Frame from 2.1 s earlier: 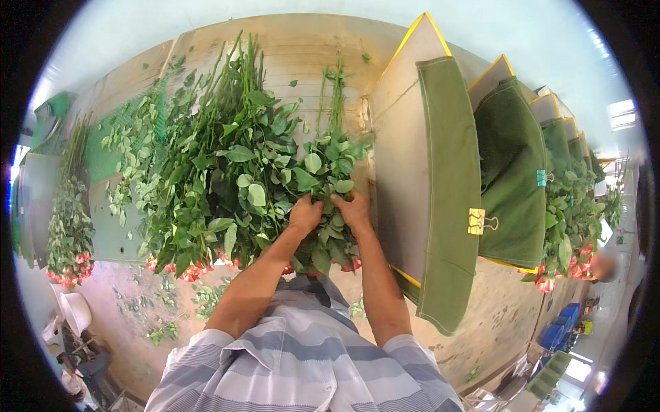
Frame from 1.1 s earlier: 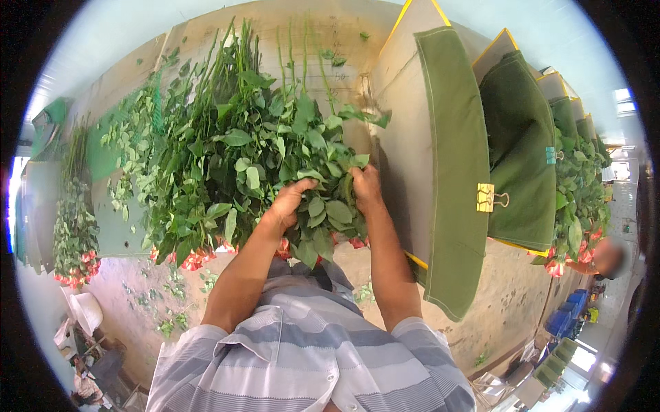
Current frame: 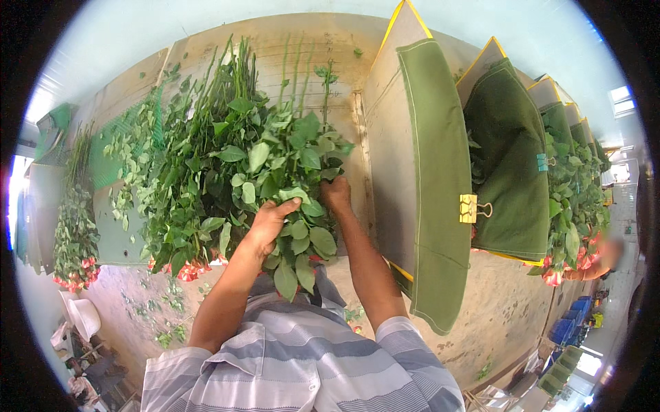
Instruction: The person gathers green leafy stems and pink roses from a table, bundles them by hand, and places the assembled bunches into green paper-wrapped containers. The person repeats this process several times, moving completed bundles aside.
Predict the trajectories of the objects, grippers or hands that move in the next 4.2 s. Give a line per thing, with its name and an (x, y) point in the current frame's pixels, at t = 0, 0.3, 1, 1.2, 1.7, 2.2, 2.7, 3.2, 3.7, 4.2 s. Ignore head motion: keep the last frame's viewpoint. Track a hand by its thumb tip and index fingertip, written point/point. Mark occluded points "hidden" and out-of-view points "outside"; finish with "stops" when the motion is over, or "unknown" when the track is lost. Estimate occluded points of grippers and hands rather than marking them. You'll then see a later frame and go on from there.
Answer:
bunch of leafy pink roses: (289, 170) (310, 171) (350, 159) (350, 158) (344, 165) (342, 172) (343, 169) (332, 180) (591, 217) (576, 157)
left hand: (299, 199)/(302, 201) (316, 195)/(321, 199) (326, 215)/(318, 198) (325, 213)/(316, 193) (332, 211)/(328, 196) (348, 220)/(337, 216) (340, 214)/(338, 208) (307, 204)/(307, 202) (309, 207)/(306, 197) (316, 222)/(314, 220)
right hand: (320, 183)/(324, 182) (319, 185)/(319, 180) (350, 182)/(360, 173) (347, 182)/(363, 170) (348, 197)/(366, 185) (352, 191)/(357, 189) (352, 195)/(362, 191) (332, 229)/(343, 223) (570, 325)/(581, 310) (597, 202)/(601, 195)

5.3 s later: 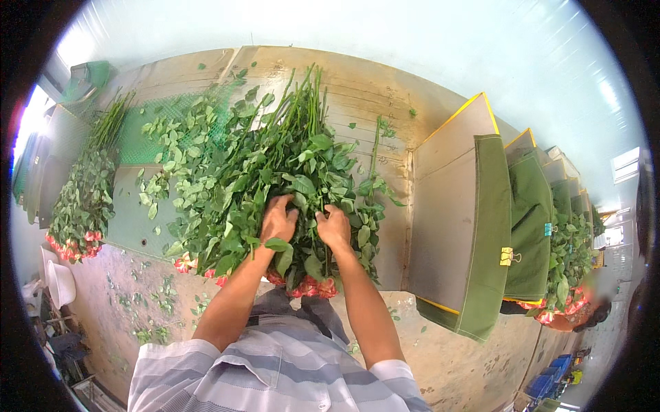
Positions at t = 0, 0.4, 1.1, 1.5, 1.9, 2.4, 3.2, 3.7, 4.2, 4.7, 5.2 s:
long-stemmed pink rose: hidden (343, 202) (399, 197) (387, 207) (382, 209) (405, 202) (409, 199) stops
bunch of leafy pink roses: hidden hidden hidden hidden hidden hidden (325, 194) (317, 195) (382, 209) (386, 212) (361, 198)
long-stemmed pink rose: hidden hidden hidden hidden hidden hidden (265, 178) (262, 185) (272, 206) (329, 194) hidden
left hand: (294, 212)/(290, 198) (313, 224)/(295, 201) (307, 215)/(302, 192) (363, 254)/(361, 233) (362, 256)/(360, 229) (355, 251)/(347, 228) (269, 194)/(269, 181) (263, 190)/(269, 189) (276, 195)/(289, 194) (334, 228)/(329, 215) (286, 231)/(287, 220)
right hand: (320, 213)/(328, 207) (349, 217)/(347, 217) (396, 217)/(396, 212) (380, 225)/(382, 223) (374, 226)/(375, 225) (397, 223)/(400, 221) (330, 200)/(328, 194) (318, 202)/(323, 195) (394, 216)/(382, 203) (391, 246)/(390, 235) (354, 223)/(356, 220)

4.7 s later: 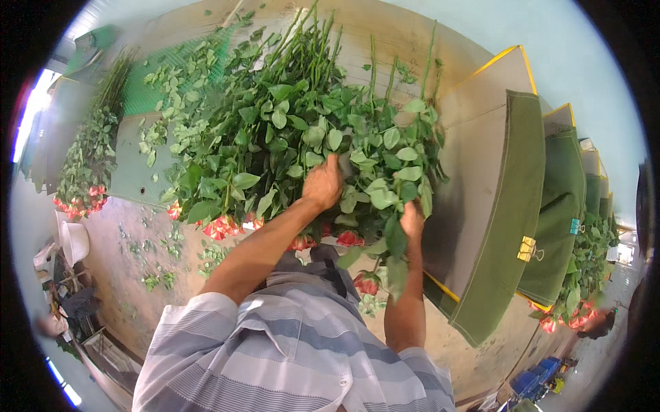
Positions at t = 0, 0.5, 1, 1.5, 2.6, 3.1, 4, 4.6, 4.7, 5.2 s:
bunch of leafy pink roses: (397, 165) (371, 146) (347, 147) (347, 140) (345, 142) (346, 142) (343, 141) (347, 130) stops
loose green leaves: hidden hidden hidden (220, 123) (161, 143) (158, 259) hidden hidden hidden hidden
few leafy pink roses: hidden hidden hidden hidden hidden hidden (203, 114) (142, 139) (134, 132) (253, 125)
left hand: (337, 176)/(333, 162) (284, 177)/(286, 165) (222, 106)/(220, 98) (231, 119)/(231, 117) (157, 133)/(163, 132) (138, 241)/(138, 237) (202, 122)/(196, 122) (124, 134)/(129, 129) (116, 135)/(121, 128) (239, 125)/(243, 129)
right hand: (398, 205)/(399, 192) (361, 173)/(364, 170) (337, 172)/(340, 166) (340, 178)/(346, 170) (355, 182)/(360, 174) (345, 181)/(348, 174) (348, 175)/(353, 165) (316, 169)/(313, 161) (311, 165)/(308, 158) (282, 143)/(279, 145)

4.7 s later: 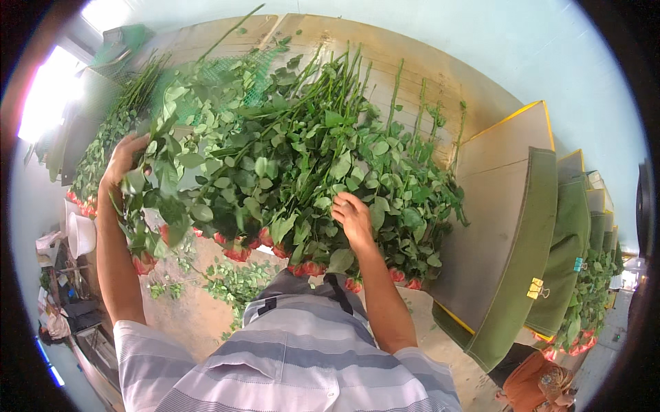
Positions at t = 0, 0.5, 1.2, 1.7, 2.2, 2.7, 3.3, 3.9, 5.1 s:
bunch of leafy pink roses: (384, 173) (384, 173) (384, 173) (387, 188) (393, 184) (393, 181) (395, 185) (384, 171) (384, 171)
few leafy pink roses: (170, 144) (297, 159) (266, 141) (264, 147) (342, 156) (358, 169) hidden hidden hidden
long-stemmed pink rose: hidden hidden hidden hidden hidden hidden (260, 131) (281, 161) (364, 166)
left hand: (151, 144)/(156, 137) (285, 157)/(287, 161) (269, 146)/(259, 135) (270, 136)/(262, 139) (346, 176)/(339, 165) (359, 188)/(350, 172) (267, 148)/(260, 142) (286, 161)/(255, 129) (258, 145)/(249, 122)
right hand: (342, 201)/(339, 193) (316, 176)/(312, 177) (327, 178)/(338, 172) (394, 182)/(400, 175) (378, 205)/(387, 198) (372, 206)/(382, 197) (367, 211)/(389, 196) (282, 197)/(286, 190) (374, 161)/(358, 151)

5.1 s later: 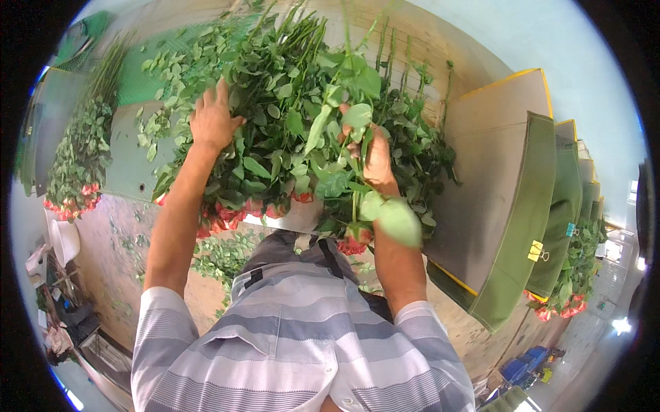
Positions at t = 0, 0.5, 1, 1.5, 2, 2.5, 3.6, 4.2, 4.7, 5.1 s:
bunch of leafy pink roses: (387, 124) (387, 124) (374, 140) (367, 134) (376, 139) (408, 164) (445, 361) (485, 366) (521, 361) (521, 361)
long-stemmed pink rose: (353, 124) (423, 150) (373, 140) hidden hidden hidden hidden hidden hidden hidden
long-stemmed pink rose: hidden (305, 138) (278, 110) (277, 111) hidden hidden hidden hidden hidden hidden
long-stemmed pink rose: hidden hidden hidden hidden hidden hidden hidden (221, 116) (209, 84) (230, 100)
long-stemmed pink rose: hidden hidden hidden hidden hidden hidden hidden hidden (308, 142) (325, 146)
left hand: (233, 111)/(221, 87) (333, 148)/(328, 138) (276, 128)/(271, 131) (271, 135)/(260, 123) (294, 157)/(288, 137) (351, 193)/(364, 172) (212, 92)/(208, 81) (222, 127)/(213, 127) (202, 112)/(196, 108) (288, 130)/(282, 127)
right hand: (364, 119)/(345, 108) (455, 153)/(430, 126) (374, 162)/(378, 155) (345, 168)/(370, 153) (364, 157)/(376, 144) (409, 176)/(398, 161) (459, 368)/(465, 373) (487, 379)/(495, 381) (305, 189)/(306, 174) (326, 170)/(334, 155)

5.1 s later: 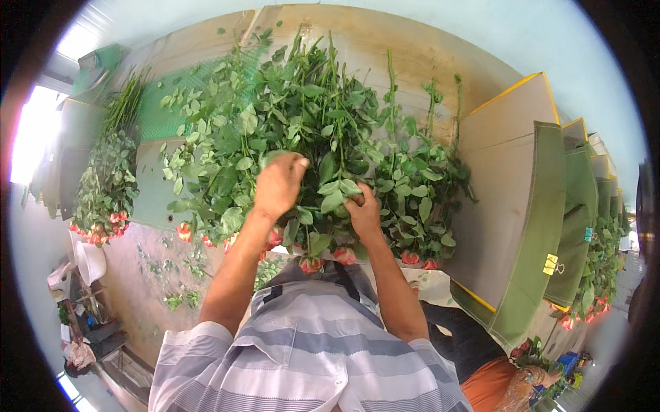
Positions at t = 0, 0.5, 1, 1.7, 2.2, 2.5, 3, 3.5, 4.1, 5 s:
long-stemmed pink rose: (342, 175) (348, 176) (379, 167) (369, 166) (378, 170) (379, 170) (398, 188) (387, 177) (393, 169) (387, 177)
long-stemmed pink rose: hidden (288, 145) (245, 155) (344, 154) (350, 152) (352, 150) (339, 156) (349, 155) (350, 153) (358, 160)
left hand: (304, 164)/(299, 161) (300, 174)/(289, 158) (242, 140)/(258, 130) (345, 170)/(344, 172) (352, 183)/(345, 175) (350, 183)/(348, 158) (336, 186)/(336, 158) (351, 183)/(359, 164) (363, 192)/(360, 166) (360, 189)/(358, 181)
right hand: (345, 199)/(352, 183) (344, 205)/(343, 199) (371, 190)/(368, 182) (353, 207)/(363, 203) (353, 212)/(362, 206) (350, 209)/(359, 204) (391, 200)/(383, 191) (367, 205)/(371, 205) (384, 207)/(391, 204) (380, 215)/(391, 205)

